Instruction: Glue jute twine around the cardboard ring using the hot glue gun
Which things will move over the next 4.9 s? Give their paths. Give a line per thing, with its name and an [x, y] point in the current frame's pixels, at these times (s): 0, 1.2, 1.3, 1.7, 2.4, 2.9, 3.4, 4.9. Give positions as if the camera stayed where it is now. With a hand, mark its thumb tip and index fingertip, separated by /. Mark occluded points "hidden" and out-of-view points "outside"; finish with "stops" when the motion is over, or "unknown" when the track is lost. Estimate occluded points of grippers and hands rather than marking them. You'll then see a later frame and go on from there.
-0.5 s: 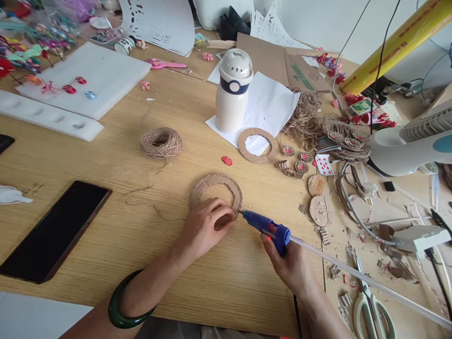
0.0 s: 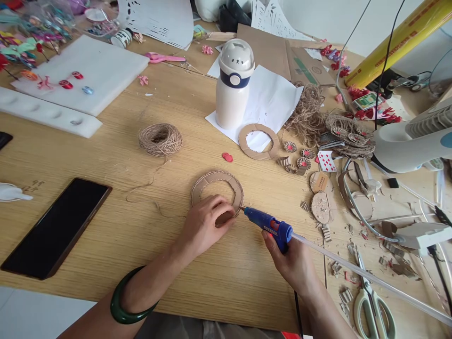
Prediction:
blue hot glue gun: [271, 226] [280, 211] [280, 211] [279, 209] [279, 209] [270, 230] [289, 211] [292, 216]
loose strand of jute twine: [177, 218] [170, 221] [173, 221] [170, 218] [168, 238] [208, 238] [166, 206] [170, 244]
left hand: [233, 215]/[234, 214] [206, 218]/[217, 214] [190, 219]/[207, 210] [174, 223]/[184, 209] [205, 246]/[215, 251] [236, 249]/[236, 256] [160, 200]/[168, 195] [249, 237]/[260, 216]
right hand: [265, 233]/[264, 234] [272, 217]/[274, 232] [272, 217]/[275, 232] [271, 216]/[273, 230] [271, 216]/[273, 230] [260, 244]/[246, 252] [285, 219]/[275, 227] [287, 228]/[275, 232]

